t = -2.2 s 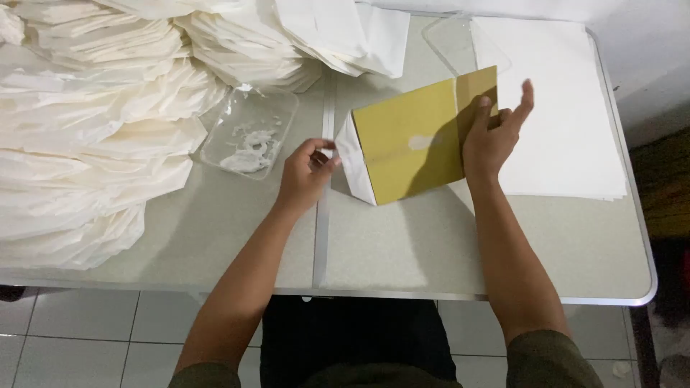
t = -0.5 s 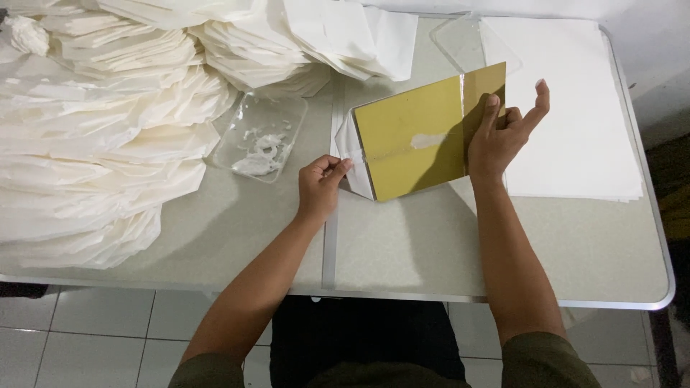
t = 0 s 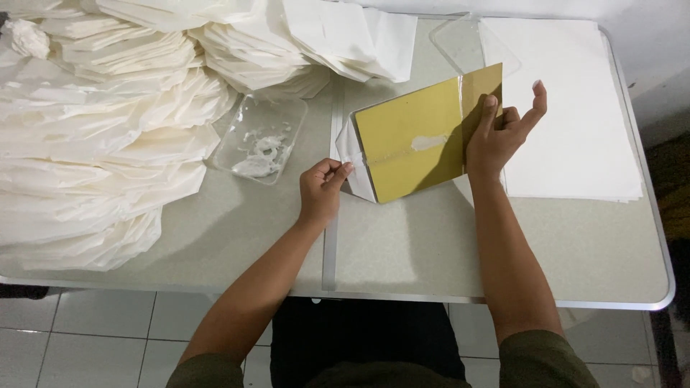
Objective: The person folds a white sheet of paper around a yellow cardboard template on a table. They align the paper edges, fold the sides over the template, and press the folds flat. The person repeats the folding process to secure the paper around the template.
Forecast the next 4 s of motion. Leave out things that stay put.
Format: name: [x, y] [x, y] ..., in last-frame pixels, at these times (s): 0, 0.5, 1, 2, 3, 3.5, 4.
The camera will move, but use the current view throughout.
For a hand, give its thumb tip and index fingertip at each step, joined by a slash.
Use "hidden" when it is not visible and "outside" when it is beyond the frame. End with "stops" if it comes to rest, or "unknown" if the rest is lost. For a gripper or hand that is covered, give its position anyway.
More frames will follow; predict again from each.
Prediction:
yellow cardboard template: [424, 137] [425, 135] [435, 143] [477, 137] [483, 145] [523, 136] [465, 167]
folded white paper bag: [354, 160] [352, 159] [362, 165] [378, 157] [377, 161] [309, 142] [399, 217]
left hand: [349, 163]/[348, 177] [348, 165]/[347, 177] [359, 170]/[353, 182] [346, 169]/[327, 190] [346, 169]/[340, 185] [267, 155]/[266, 160] [365, 195]/[355, 186]
right hand: [495, 91]/[546, 78] [496, 95]/[540, 83] [511, 101]/[550, 80] [555, 100]/[587, 79] [548, 103]/[586, 85] [593, 110]/[631, 99] [477, 119]/[493, 89]

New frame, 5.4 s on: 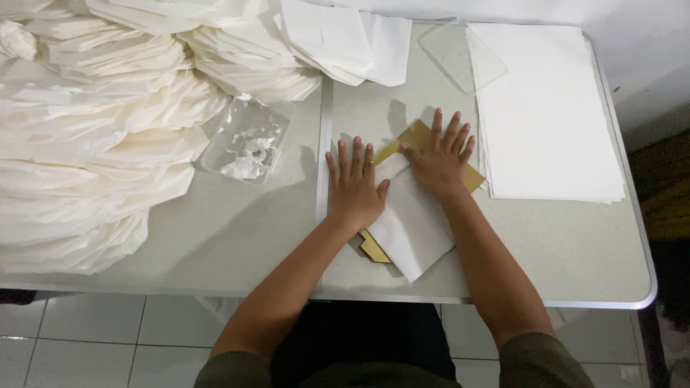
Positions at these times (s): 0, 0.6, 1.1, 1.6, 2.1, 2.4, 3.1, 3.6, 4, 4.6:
folded white paper bag: [401, 216] [406, 213] [397, 216] [375, 158] [356, 174] [362, 164] [372, 169] [376, 175] [378, 180] [368, 172]
left hand: [387, 177]/[369, 146] [378, 173]/[369, 149] [380, 172]/[374, 159] [379, 177]/[383, 166] [373, 179]/[376, 174] [376, 183]/[385, 175] [363, 144]/[324, 105] [365, 148]/[350, 128] [364, 150]/[352, 134] [403, 205]/[402, 161]
right hand: [402, 143]/[438, 110] [398, 157]/[429, 110] [399, 172]/[398, 125] [422, 142]/[433, 113] [389, 168]/[400, 141] [407, 153]/[422, 130] [418, 146]/[432, 124] [410, 142]/[432, 114] [399, 155]/[447, 100] [404, 159]/[428, 105]

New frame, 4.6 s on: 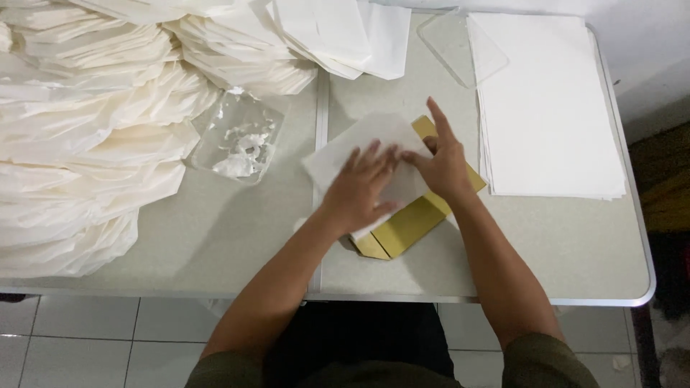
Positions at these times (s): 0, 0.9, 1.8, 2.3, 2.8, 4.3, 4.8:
folded white paper bag: [367, 170] [377, 167] [373, 167] [384, 115] [378, 114] outside outside
left hand: [402, 204]/[402, 159] [408, 218]/[400, 173] [404, 215]/[396, 170] [375, 157]/[347, 121] [325, 136]/[303, 110] [354, 148]/[355, 144] [382, 188]/[384, 159]
right hand: [403, 157]/[429, 100] [434, 144]/[472, 98] [419, 149]/[445, 101] [448, 123]/[486, 96] [450, 108]/[505, 55] [271, 35]/outside [485, 185]/[519, 147]

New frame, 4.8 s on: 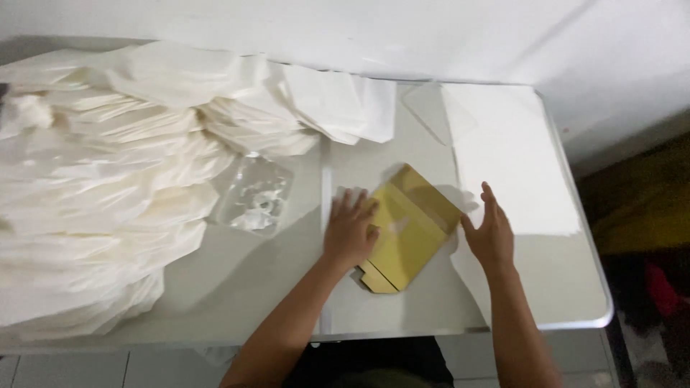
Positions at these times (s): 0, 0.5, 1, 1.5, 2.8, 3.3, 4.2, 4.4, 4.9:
yellow cardboard template: [404, 226] [389, 209] [383, 210] [383, 210] [383, 210] [383, 210] [383, 210] [383, 210] [374, 200]
white sheet of paper: [509, 160] [510, 156] [501, 147] [503, 155] [353, 229] [354, 233] [388, 236] [431, 225] [461, 224]
left hand: [378, 229]/[377, 203] [378, 220]/[357, 197] [372, 222]/[351, 199] [372, 221]/[351, 199] [333, 202]/[325, 192] [334, 204]/[328, 183] [372, 205]/[362, 181] [360, 216]/[345, 182] [364, 212]/[349, 171]
right hand: [463, 218]/[485, 185] [474, 219]/[483, 193] [495, 204]/[518, 178] [553, 183]/[577, 157] [466, 201]/[479, 178] [454, 198]/[469, 170] [472, 189]/[494, 155] [512, 194]/[533, 162] [550, 205]/[578, 176]

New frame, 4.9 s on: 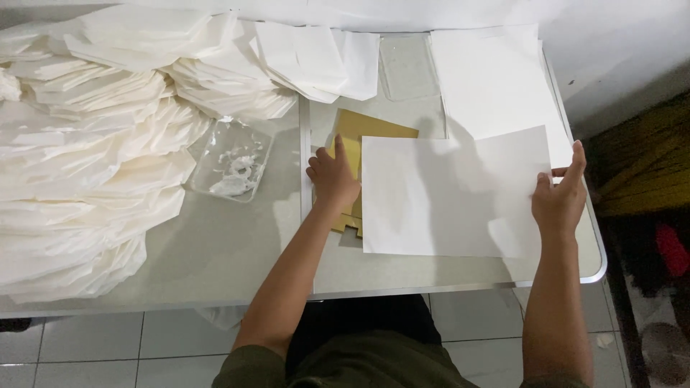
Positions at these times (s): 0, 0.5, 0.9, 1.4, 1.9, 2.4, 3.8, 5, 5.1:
yellow cardboard template: [361, 167] [359, 172] [300, 119] [353, 165] [368, 199] [364, 195] [371, 172] [364, 162] [365, 161]
white sheet of paper: [453, 194] [448, 202] [426, 210] [368, 221] [363, 233] [362, 223] [365, 188] stops
left hand: [352, 180]/[337, 137] [357, 178]/[333, 144] [287, 144]/[253, 109] [337, 170]/[298, 139] [345, 197]/[327, 169] [333, 189]/[315, 169] [348, 195]/[326, 164] [361, 225]/[324, 165] [360, 223]/[325, 166]
right hand: [548, 174]/[580, 143] [539, 180]/[568, 150] [513, 182]/[539, 151] [449, 186]/[463, 156] [446, 194]/[459, 164] [446, 190]/[459, 159] [408, 197]/[408, 166] [402, 199]/[406, 166] [402, 201]/[405, 166]

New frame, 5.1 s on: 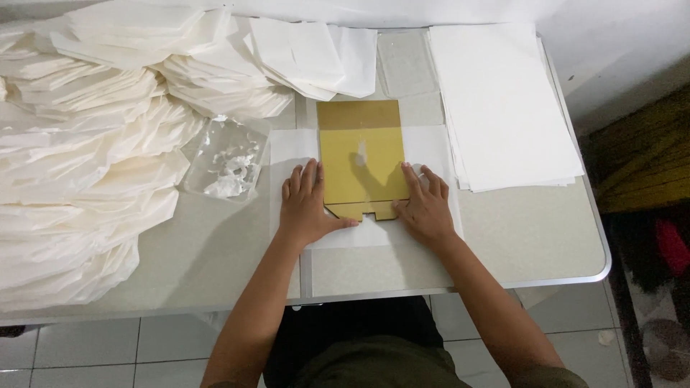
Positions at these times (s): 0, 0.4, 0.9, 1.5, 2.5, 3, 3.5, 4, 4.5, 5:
right hand: [401, 201]/[404, 166] [391, 208]/[401, 168] [391, 208]/[401, 168] [392, 209]/[399, 169] [391, 208]/[398, 169] [391, 207]/[399, 169] [426, 201]/[456, 168] [441, 190]/[473, 157] [451, 177]/[467, 143] [417, 167]/[426, 123]

